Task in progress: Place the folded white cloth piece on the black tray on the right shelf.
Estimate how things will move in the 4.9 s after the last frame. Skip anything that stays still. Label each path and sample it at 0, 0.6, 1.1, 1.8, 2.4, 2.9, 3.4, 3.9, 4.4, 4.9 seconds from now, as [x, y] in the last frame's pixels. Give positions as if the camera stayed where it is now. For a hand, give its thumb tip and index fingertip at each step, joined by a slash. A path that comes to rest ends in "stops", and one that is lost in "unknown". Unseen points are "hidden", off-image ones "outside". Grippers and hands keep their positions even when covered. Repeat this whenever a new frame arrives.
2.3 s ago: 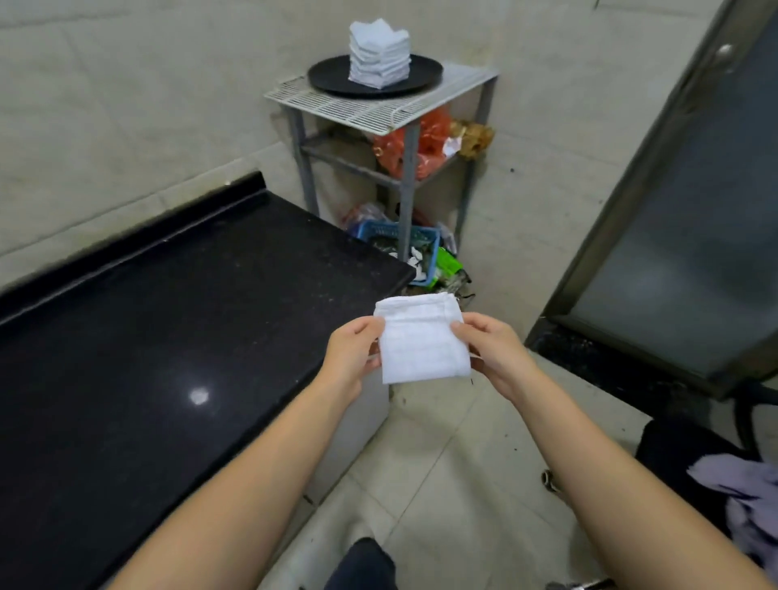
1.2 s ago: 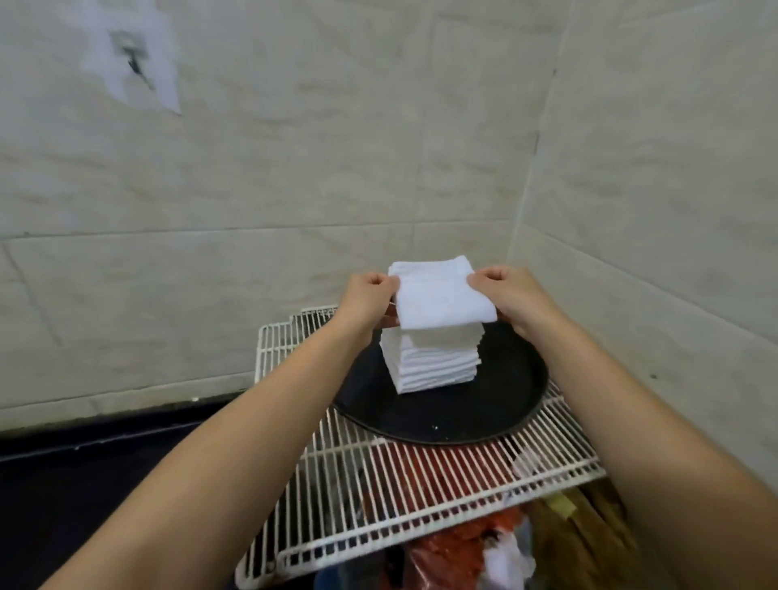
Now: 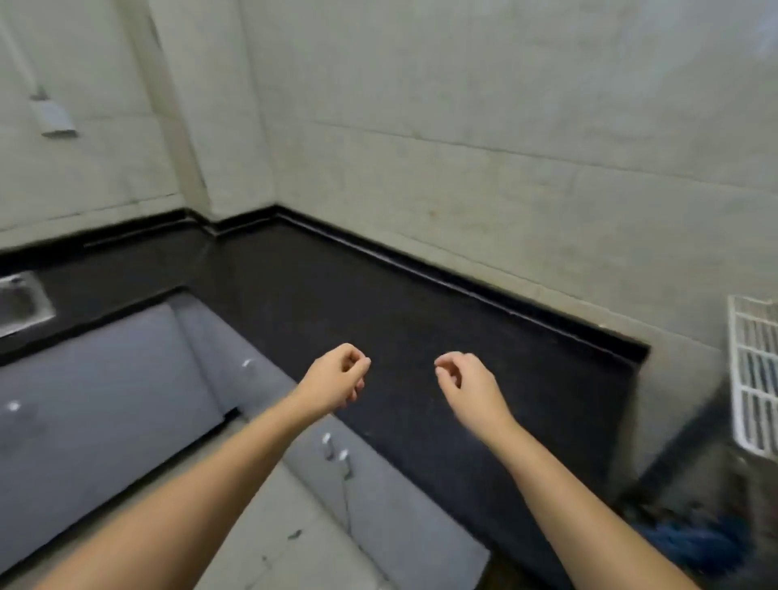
white cloth piece: hidden outside outside outside outside outside outside [80, 217] [112, 220] [133, 255]
left hand: [366, 360]/[366, 372] outside outside outside outside outside outside [73, 213]/[74, 222] [94, 224]/[100, 228] [98, 249]/[98, 247]
right hand: [440, 368]/[434, 365] [53, 411]/[67, 413] outside outside outside outside outside [105, 188]/[94, 186] [140, 200]/[134, 201] [154, 230]/[152, 231]

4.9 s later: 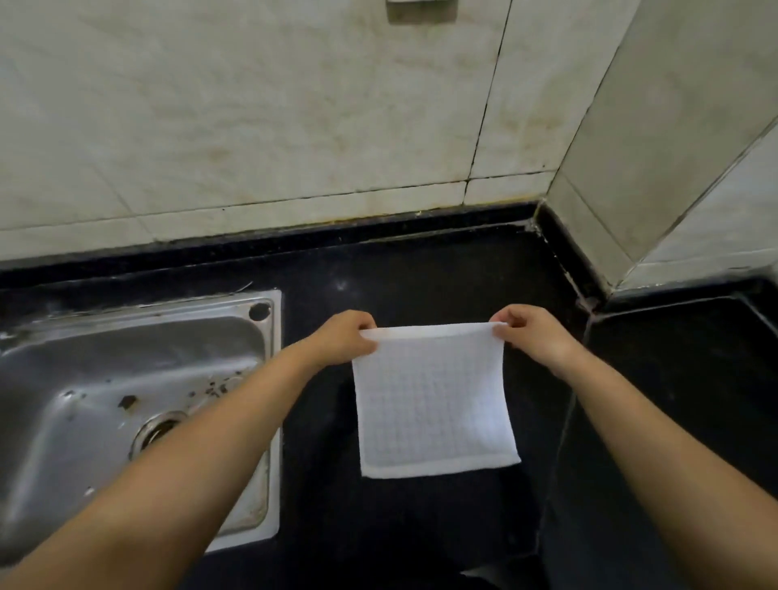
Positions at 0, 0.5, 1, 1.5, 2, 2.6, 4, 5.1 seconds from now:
white cloth piece: [434, 399] [437, 424] [432, 431] [438, 413] [434, 311] [423, 429] [442, 415] hidden
left hand: [374, 345]/[375, 343] [377, 439]/[378, 434] [364, 436]/[357, 439] [378, 409]/[380, 416] [402, 329]/[404, 330] [397, 449]/[398, 444] [415, 413]/[416, 398] unknown
right hand: [492, 328]/[485, 328] [512, 426]/[501, 426] [434, 387]/[435, 383] [398, 358]/[397, 357] [469, 298]/[468, 297] [459, 438]/[461, 441] [468, 413]/[459, 395] unknown

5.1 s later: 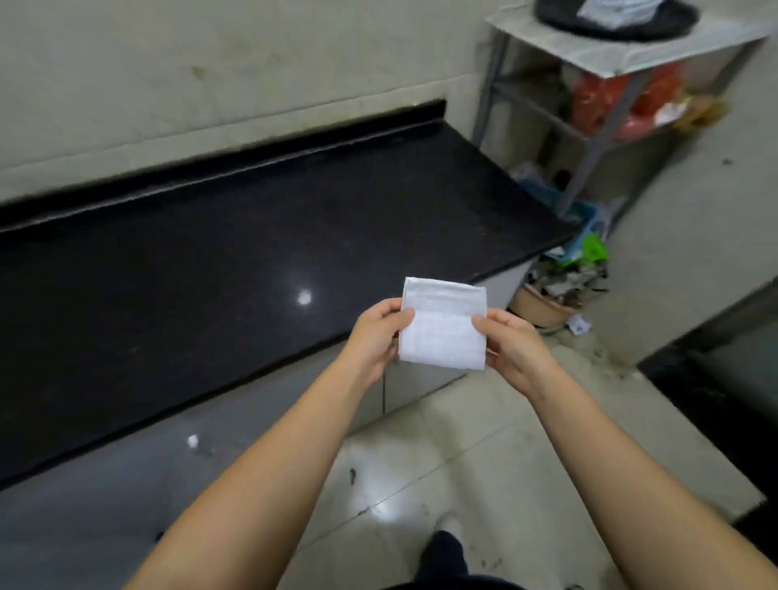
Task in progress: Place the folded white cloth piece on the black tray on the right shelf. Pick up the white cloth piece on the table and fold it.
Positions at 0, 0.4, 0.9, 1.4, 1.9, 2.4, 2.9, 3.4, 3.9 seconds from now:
white cloth piece: [444, 324] [640, 232] outside outside outside outside hidden hidden hidden
left hand: [410, 315]/[417, 309] [610, 218]/[616, 215] outside outside outside [517, 62]/[523, 75] [438, 524]/[438, 532] outside unknown
right hand: [471, 321]/[468, 318] [666, 237]/[666, 232] outside outside outside [534, 38]/[521, 40] [441, 468]/[421, 476] outside unknown

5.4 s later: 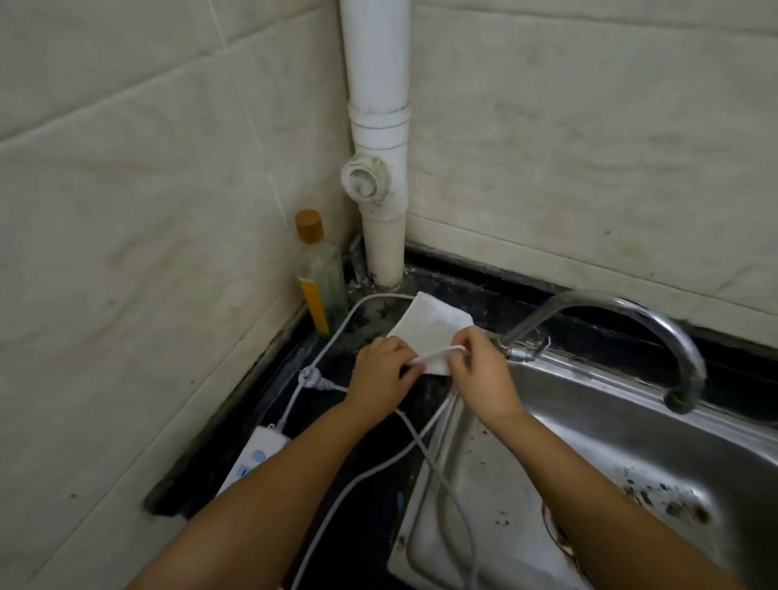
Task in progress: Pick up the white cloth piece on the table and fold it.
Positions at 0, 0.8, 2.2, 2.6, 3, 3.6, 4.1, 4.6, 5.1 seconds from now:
white cloth piece: [430, 331] outside outside outside outside outside outside outside outside
left hand: [421, 365]/[414, 368] outside outside outside outside outside outside outside outside
right hand: [452, 349]/[453, 351] outside outside outside outside outside outside outside outside

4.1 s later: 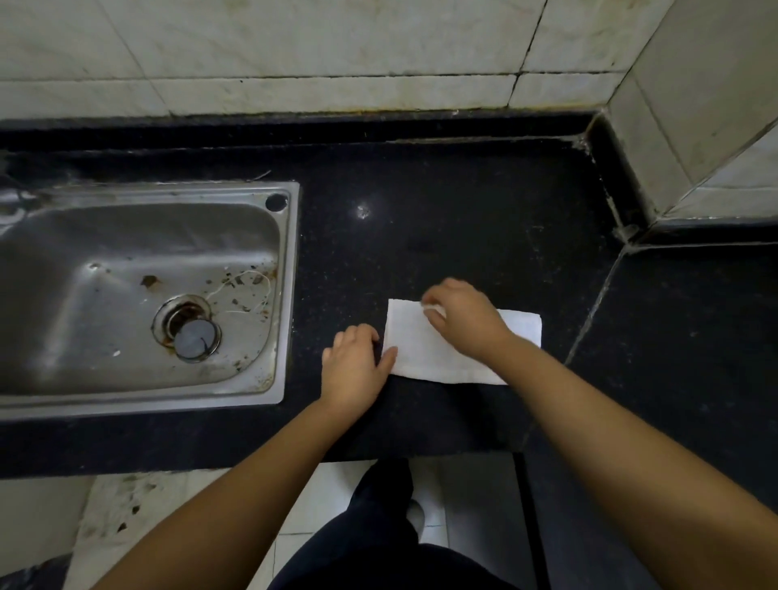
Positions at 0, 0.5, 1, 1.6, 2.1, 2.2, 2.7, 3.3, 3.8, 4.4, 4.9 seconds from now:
white cloth piece: [457, 346] [459, 330] [490, 325] [492, 340] [488, 338] [503, 330] [611, 418] outside hidden hidden hidden
left hand: [392, 341]/[379, 331] [396, 320]/[397, 323] [498, 362]/[501, 358] [482, 312]/[476, 297] [466, 315]/[460, 319] [475, 310]/[469, 315] [561, 378]/[588, 386] outside unknown
right hand: [425, 304]/[421, 295] [417, 269]/[411, 267] [529, 305]/[520, 308] [545, 327]/[543, 339] [518, 341]/[520, 335] [527, 336]/[527, 332] [660, 430]/[647, 416] outside unknown

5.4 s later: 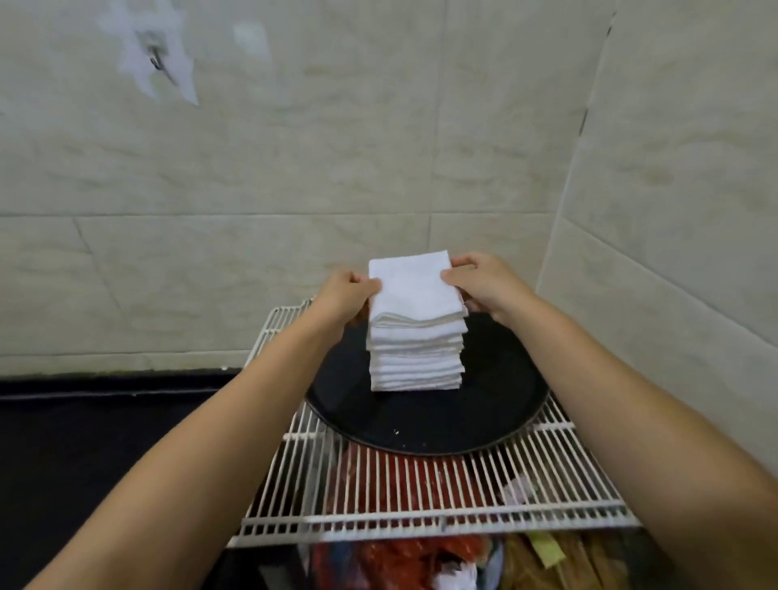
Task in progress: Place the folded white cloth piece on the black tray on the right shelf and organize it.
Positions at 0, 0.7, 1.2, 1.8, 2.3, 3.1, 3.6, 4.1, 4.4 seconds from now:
white cloth piece: [415, 288] [414, 289] [422, 289] [421, 292] [432, 294] [435, 292] [440, 298] [434, 293] [443, 295]
left hand: [376, 283]/[366, 296] [346, 301]/[390, 330] [376, 289]/[414, 313] [390, 272]/[417, 301] [388, 227]/[420, 270] [412, 272]/[430, 305] [421, 272]/[431, 312] [416, 296]/[406, 317] [372, 283]/[394, 304]
right hand: [442, 274]/[439, 270] [470, 301]/[455, 320] [458, 292]/[424, 310] [442, 271]/[417, 296] [500, 329]/[494, 335] [472, 335]/[501, 344] [463, 342]/[495, 356] [466, 333]/[491, 349] [521, 320]/[514, 329]

